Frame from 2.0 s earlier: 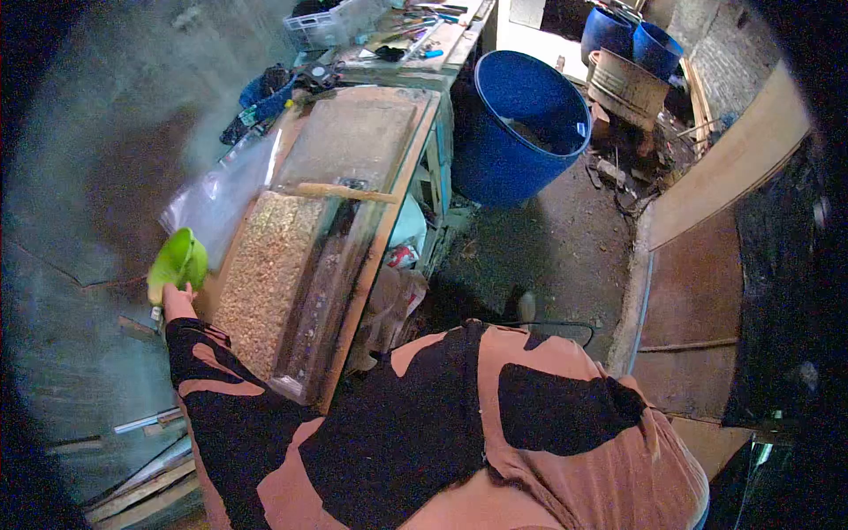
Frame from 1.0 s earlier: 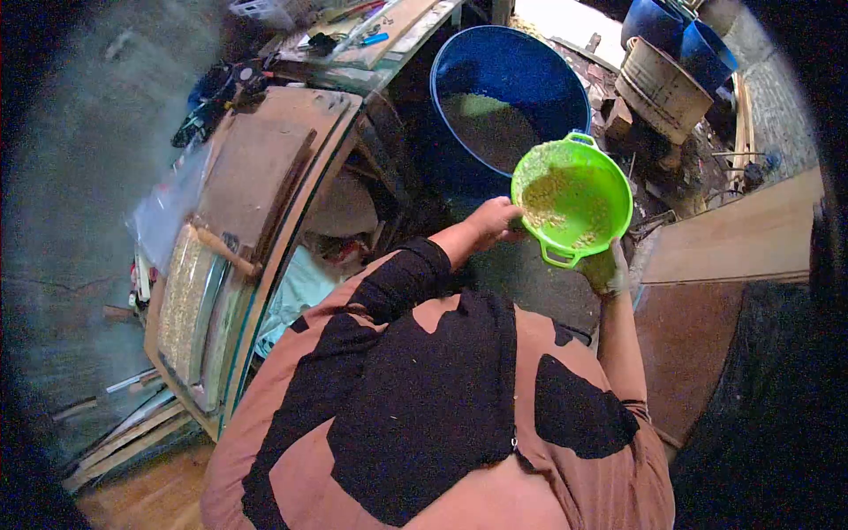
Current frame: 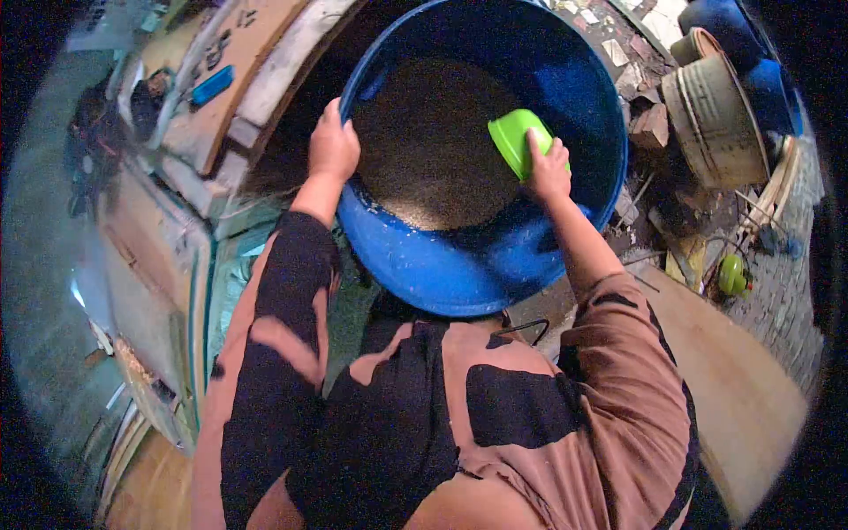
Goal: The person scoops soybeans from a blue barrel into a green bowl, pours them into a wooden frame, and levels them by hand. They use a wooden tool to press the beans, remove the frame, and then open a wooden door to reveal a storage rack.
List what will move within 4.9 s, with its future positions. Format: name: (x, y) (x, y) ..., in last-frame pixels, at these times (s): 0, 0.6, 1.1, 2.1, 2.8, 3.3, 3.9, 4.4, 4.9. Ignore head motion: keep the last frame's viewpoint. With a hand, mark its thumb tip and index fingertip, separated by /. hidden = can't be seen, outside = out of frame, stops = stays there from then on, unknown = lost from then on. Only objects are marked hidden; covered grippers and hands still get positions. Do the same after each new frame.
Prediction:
green plastic bowl: (521, 143) (500, 157) (428, 211) (443, 188) (419, 180) (526, 167) (535, 194) (534, 194) (552, 205)
left hand: (350, 116)/(339, 91) (344, 122)/(334, 102) (345, 121)/(334, 101) (347, 121)/(336, 100) (347, 122)/(338, 100) (477, 218)/(479, 203) (453, 233)/(453, 226) (460, 224)/(455, 215) (487, 241)/(482, 227)
right hand: (535, 166)/(532, 129) (506, 174)/(504, 169) (462, 200)/(434, 169) (463, 193)/(471, 150) (466, 174)/(451, 161) (566, 227)/(576, 180) (653, 158)/(606, 144) (639, 169)/(602, 152) (652, 157)/(609, 145)

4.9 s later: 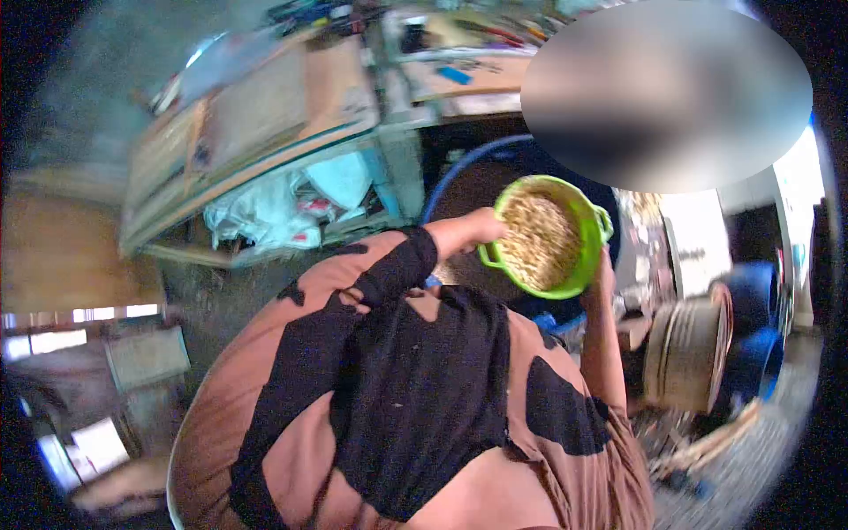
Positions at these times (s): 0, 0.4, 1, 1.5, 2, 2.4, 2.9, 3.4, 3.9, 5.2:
green plastic bowl: (547, 237) (558, 256) outside outside outside outside outside outside hidden (124, 529)
left hand: (510, 228)/(508, 228) (488, 239)/(491, 248) outside unknown
right hand: (606, 240)/(589, 234) (631, 313)/(625, 233) outside/(508, 504) unknown

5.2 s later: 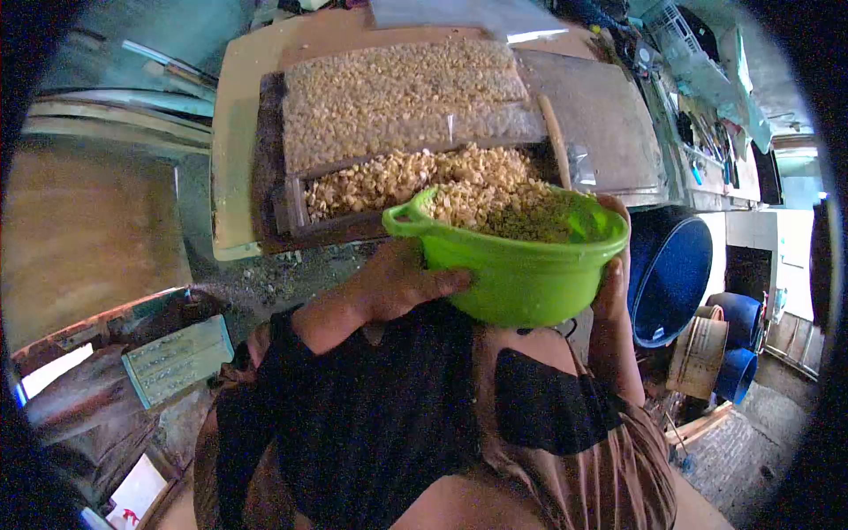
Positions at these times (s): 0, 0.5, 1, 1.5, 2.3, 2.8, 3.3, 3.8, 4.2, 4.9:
green plastic bowl: (515, 252) (542, 254) (534, 194) (352, 191) (229, 246) (184, 271) (184, 229) (198, 194) stops
left hand: (474, 284)/(480, 247) (507, 274)/(507, 235) (410, 186)/(434, 176) (306, 255)/(299, 200) (203, 287)/(182, 251) (168, 313)/(156, 285) (168, 264)/(171, 243) (184, 228)/(196, 221) (248, 245)/(207, 228) (326, 252)/(322, 247)
right hand: (612, 260)/(604, 193) (638, 256)/(629, 191) (611, 261)/(648, 159) (363, 152)/(345, 127) (209, 163)/(192, 191) (282, 109)/(267, 131) (313, 176)/(318, 166) (368, 176)/(367, 164) (363, 176)/(349, 155) (307, 177)/(295, 174)

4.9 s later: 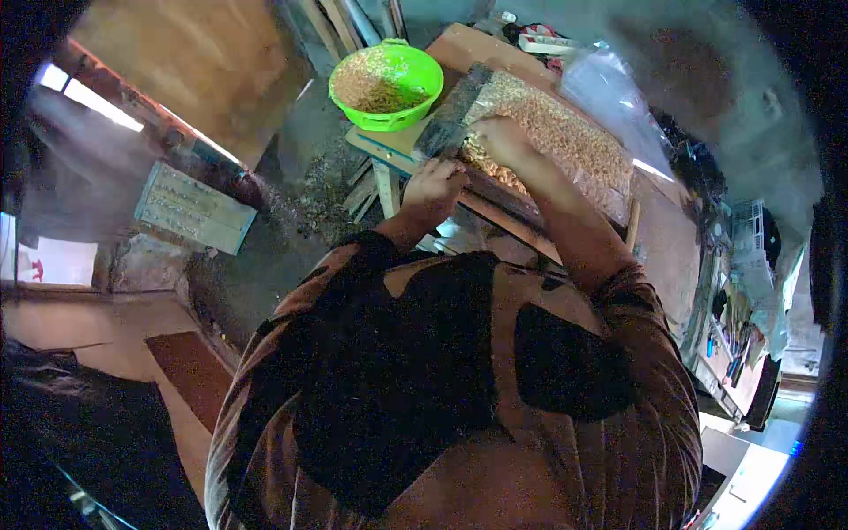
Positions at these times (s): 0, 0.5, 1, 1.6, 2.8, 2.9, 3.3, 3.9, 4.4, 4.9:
right hand: (478, 135)/(469, 128) (474, 155)/(471, 153) (468, 166)/(462, 157) (487, 148)/(480, 141) (494, 135)/(484, 129) (509, 133)/(498, 125) (535, 162)/(518, 155) (495, 171)/(489, 158) (567, 207)/(560, 195) (568, 186)/(552, 177)

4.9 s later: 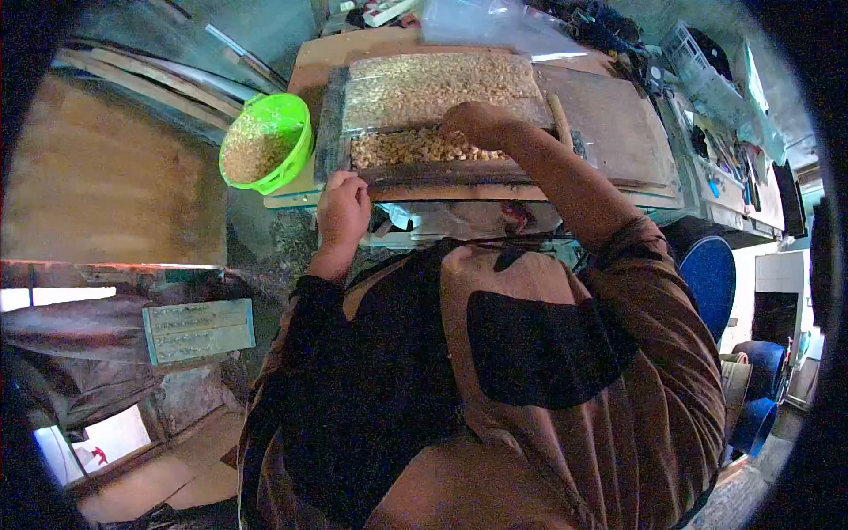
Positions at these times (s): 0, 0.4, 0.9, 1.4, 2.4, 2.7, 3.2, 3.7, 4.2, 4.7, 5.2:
green plastic bowl: (265, 143) (265, 143) (265, 143) (265, 143) (265, 143) (265, 143) (265, 143) (268, 141) (242, 121) (407, 69) (478, 84)
wooden pressing stick: (560, 123) (560, 123) (560, 123) (560, 123) (560, 123) (560, 123) (560, 123) (580, 140) stops
left hand: (362, 185)/(360, 181) (363, 184)/(362, 182) (364, 184)/(362, 182) (363, 184)/(362, 181) (364, 184)/(362, 182) (364, 185)/(361, 183) (237, 197)/(231, 204) (251, 167)/(267, 171) (234, 169)/(239, 162) (360, 107)/(367, 99) (466, 120)/(425, 76)
right hand: (469, 126)/(450, 126) (500, 130)/(489, 126) (508, 152)/(502, 141) (513, 152)/(504, 142) (531, 150)/(524, 141) (541, 126)/(534, 117) (580, 128)/(581, 120) (578, 165)/(586, 157) (594, 141)/(603, 130) (480, 58)/(473, 38) (452, 111)/(441, 117)

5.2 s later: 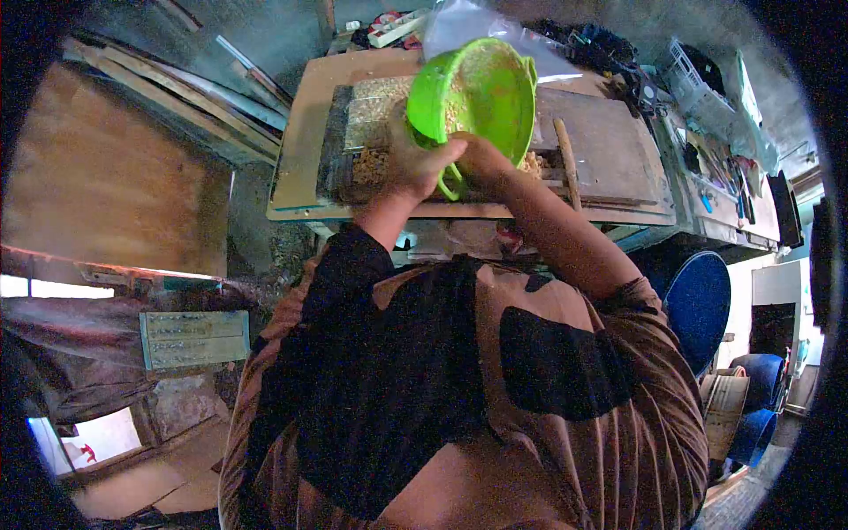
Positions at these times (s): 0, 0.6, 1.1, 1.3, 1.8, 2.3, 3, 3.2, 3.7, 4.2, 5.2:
green plastic bowl: (474, 106) (473, 157) (470, 171) (471, 171) (463, 171) (465, 170) (458, 171) (457, 175) (306, 71) (310, 70) (300, 74)
wooden pressing stick: (567, 162) (567, 162) (567, 162) (567, 162) (567, 162) (567, 162) (567, 162) (567, 162) (567, 162) (572, 166) (435, 180)
left hand: (462, 140)/(425, 98) (424, 182)/(425, 161) (417, 229)/(411, 195) (413, 220)/(407, 189) (410, 219)/(404, 195) (416, 224)/(410, 190) (410, 215)/(404, 190) (403, 201)/(404, 181) (270, 83)/(296, 80) (291, 73)/(304, 82) (365, 161)/(338, 125)
right hand: (449, 131)/(439, 137) (529, 98)/(503, 88) (561, 119)/(549, 118) (549, 135)/(545, 133) (556, 132)/(548, 126) (556, 163)/(553, 168) (555, 125)/(553, 122) (477, 140)/(464, 133) (587, 170)/(595, 163) (576, 214)/(579, 211) (479, 230)/(480, 224)

